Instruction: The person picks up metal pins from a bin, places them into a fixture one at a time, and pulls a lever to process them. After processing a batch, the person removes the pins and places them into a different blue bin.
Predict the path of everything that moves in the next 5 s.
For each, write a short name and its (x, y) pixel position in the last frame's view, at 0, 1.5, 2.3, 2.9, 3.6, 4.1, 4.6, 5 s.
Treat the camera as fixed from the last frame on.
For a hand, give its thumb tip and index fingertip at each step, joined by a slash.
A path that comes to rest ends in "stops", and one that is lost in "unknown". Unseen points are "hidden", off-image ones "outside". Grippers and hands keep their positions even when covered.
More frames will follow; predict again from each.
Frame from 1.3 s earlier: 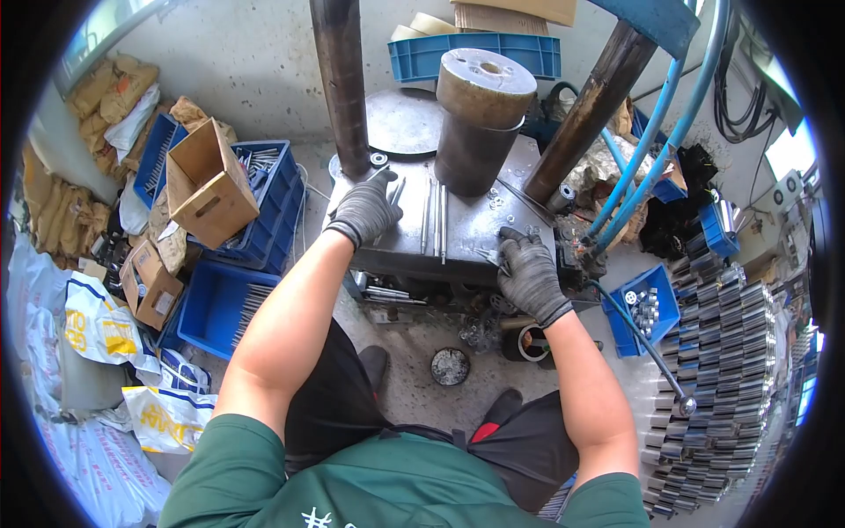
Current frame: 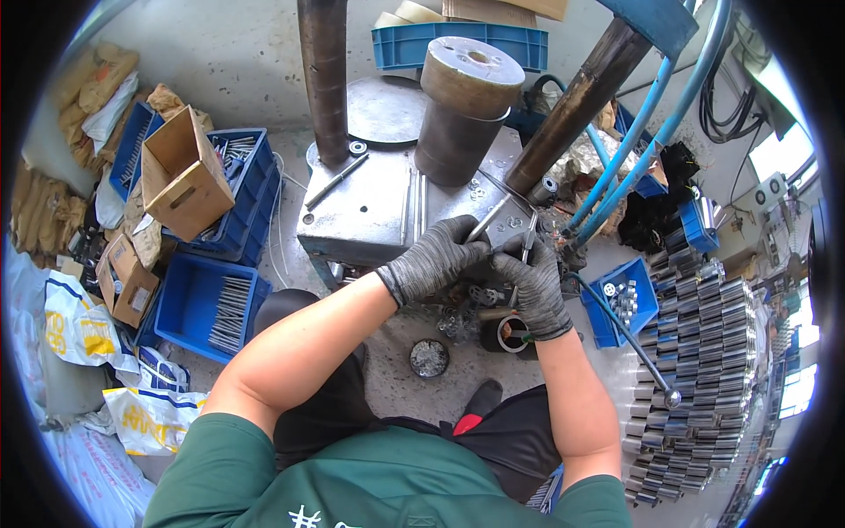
metal circlip pliers: (527, 246) (497, 250) (538, 249) (553, 266) (508, 283) (509, 281) (499, 276) (522, 260)
long steel pin: (478, 230) (440, 203) (470, 225) (477, 233) (503, 252) (496, 245) (487, 230) (461, 201)
left hand: (490, 252)/(484, 247) (466, 216)/(455, 211) (464, 231)/(465, 223) (467, 244)/(471, 226) (479, 252)/(493, 240) (468, 251)/(496, 236) (464, 232)/(488, 227) (451, 219)/(471, 200)
right hand: (498, 260)/(506, 250) (511, 278)/(506, 232) (540, 274)/(536, 232) (556, 289)/(547, 246) (518, 311)/(505, 272) (520, 309)/(504, 266) (504, 318)/(488, 275) (527, 271)/(528, 252)

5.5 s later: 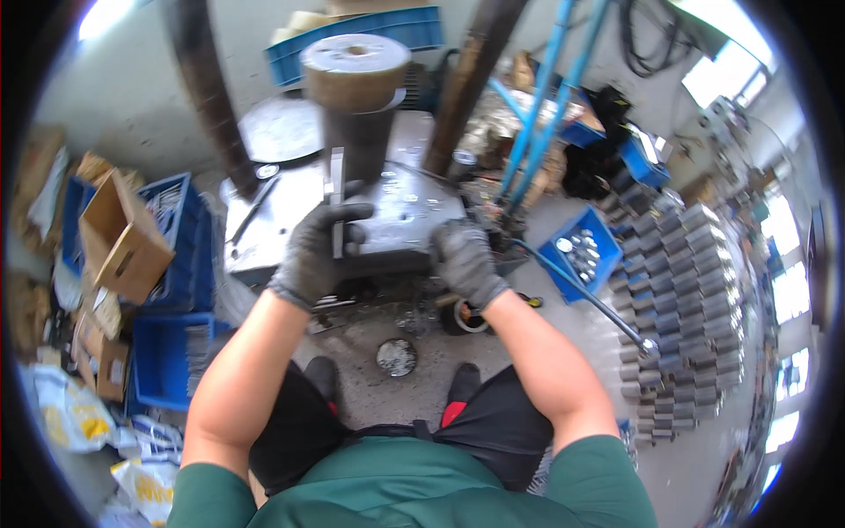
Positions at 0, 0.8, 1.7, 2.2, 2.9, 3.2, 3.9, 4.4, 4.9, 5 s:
metal circlip pliers: (441, 232) (426, 215) (433, 249) (423, 243) (463, 227) (462, 233) (438, 265) (427, 265) (477, 211) (484, 206)
long steel pin: (338, 202) (427, 221) (350, 206) (339, 203) (371, 209) (384, 223) (390, 253) (367, 237) (262, 201) (257, 201)
left hand: (347, 206)/(358, 189) (401, 245)/(397, 242) (373, 222)/(374, 227) (370, 218)/(363, 222) (376, 225)/(379, 207) (378, 237)/(385, 213) (389, 249)/(400, 246) (370, 232)/(385, 231) (268, 211)/(266, 196) (262, 212)/(264, 188)
right hand: (436, 250)/(436, 238) (403, 240)/(409, 214) (449, 266)/(435, 224) (444, 262)/(423, 221) (459, 239)/(452, 208) (466, 249)/(458, 216) (446, 288)/(428, 253) (429, 296)/(410, 268) (461, 239)/(464, 224) (466, 231)/(470, 217)

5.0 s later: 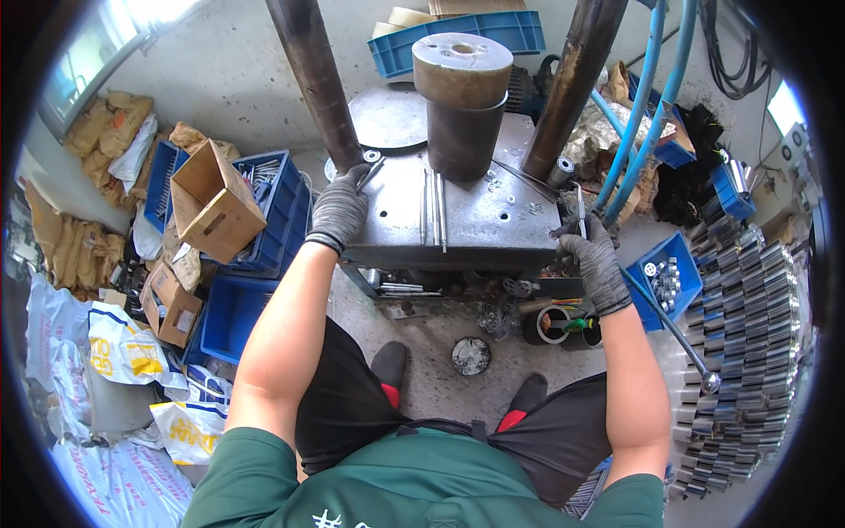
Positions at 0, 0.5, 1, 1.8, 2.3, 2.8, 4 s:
metal circlip pliers: (581, 215) (555, 220) (520, 238) (574, 222) (553, 235) (504, 249) (539, 217)
long steel pin: (362, 181) (346, 180) stops
long steel pin: (424, 206) (424, 206) (386, 204) (334, 193) (475, 227) (472, 227) (401, 217)
left hand: (363, 192)/(367, 170) (369, 191)/(367, 181) (420, 205)/(415, 184) (433, 178)/(430, 163) (513, 247)/(515, 237) (508, 252)/(504, 239) (480, 211)/(481, 220)
right hand: (562, 237)/(567, 224) (555, 237)/(556, 214) (528, 241)/(528, 230) (547, 232)/(555, 222) (524, 250)/(533, 238) (511, 256)/(514, 245) (542, 251)/(541, 207)

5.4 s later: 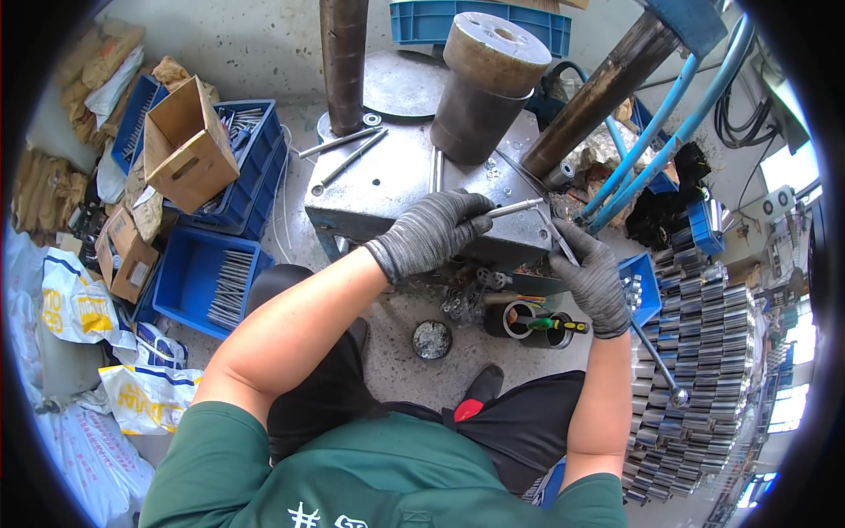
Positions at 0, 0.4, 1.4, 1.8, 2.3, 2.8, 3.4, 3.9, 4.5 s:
metal circlip pliers: (560, 239) (535, 257) (505, 255) (508, 241) (511, 224) (514, 208) (548, 220) (544, 245) (542, 248)
long steel pin: (499, 213) (512, 228) (491, 210) (476, 182) (442, 172) (495, 195) (530, 207) (506, 204) (497, 192)
left hand: (488, 222)/(487, 210) (493, 227)/(502, 218) (475, 209)/(494, 201) (475, 205)/(482, 172) (446, 203)/(449, 180) (498, 228)/(489, 225) (527, 235)/(517, 238) (525, 225)/(519, 230) (513, 215)/(504, 217)
right hand: (557, 256)/(556, 226) (535, 279)/(531, 247) (498, 282)/(491, 247) (519, 244)/(529, 225) (499, 240)/(501, 225) (495, 224)/(503, 218) (532, 234)/(547, 212) (538, 273)/(559, 229) (549, 284)/(561, 240)

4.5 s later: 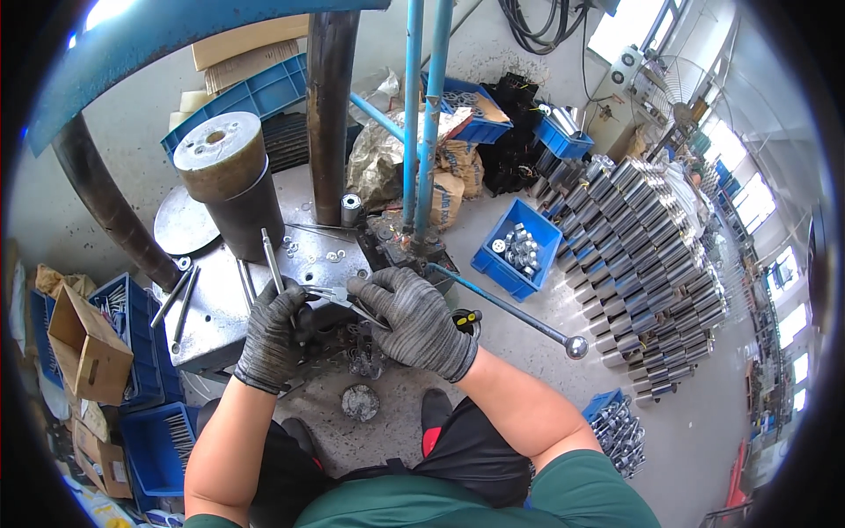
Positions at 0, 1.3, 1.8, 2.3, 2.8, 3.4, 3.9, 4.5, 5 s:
metal circlip pliers: (343, 298) (356, 294) (401, 270) (409, 298) (398, 324) (387, 333) (378, 318) (520, 285) (567, 255)
long steel pin: (277, 277) (290, 274) (325, 280) (340, 302) (354, 316) (347, 328) (287, 296) (191, 266) (171, 278)
left hand: (300, 289)/(300, 292) (316, 278)/(314, 280) (312, 295)/(322, 268) (320, 313)/(336, 289) (343, 320)/(358, 309) (336, 334)/(360, 321) (286, 313)/(293, 290) (195, 273)/(196, 258) (174, 283)/(173, 275)
right hand: (375, 322)/(353, 282) (389, 305)/(363, 280) (405, 293)/(397, 257) (422, 322)/(407, 287) (411, 344)/(389, 313) (405, 349)/(381, 319) (402, 348)/(381, 319) (519, 294)/(522, 289) (552, 251)/(551, 251)

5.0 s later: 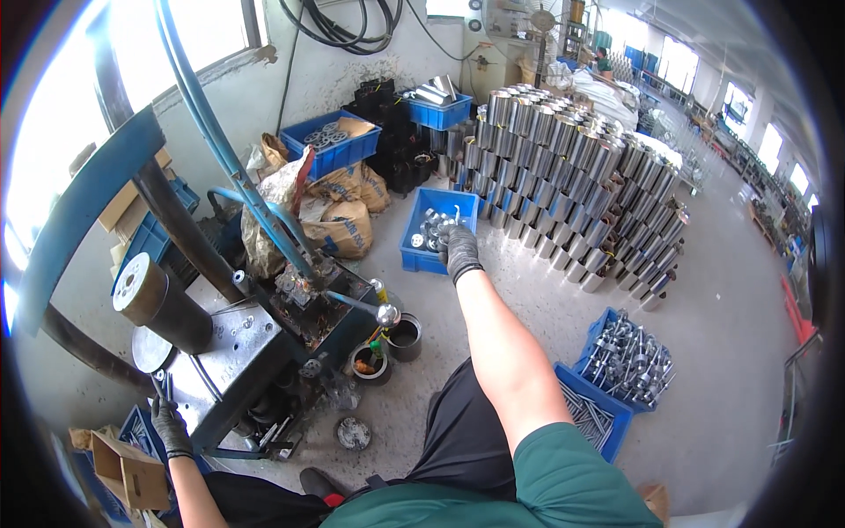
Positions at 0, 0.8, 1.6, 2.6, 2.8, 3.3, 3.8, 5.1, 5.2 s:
metal circlip pliers: (456, 220) (483, 231) (502, 246) (518, 262) (539, 264) (554, 276) (572, 291) (533, 306) (527, 306)
long steel pin: (160, 393) (163, 394) (163, 394) (158, 397) (165, 390) (165, 389) (166, 389) (179, 385) (173, 390)
left hand: (163, 396)/(161, 391) (169, 398)/(165, 392) (164, 396)/(168, 401) (162, 396)/(166, 399) (166, 392)/(168, 391) (168, 385)/(171, 386) (169, 384)/(172, 386) (190, 394)/(183, 385) (186, 396)/(180, 387)
right hand: (438, 226)/(439, 226) (471, 225)/(472, 230) (488, 241)/(489, 248) (517, 255)/(517, 264) (533, 258)/(532, 267) (548, 268)/(549, 274) (569, 282)/(568, 291) (520, 301)/(525, 305) (515, 303)/(521, 306)

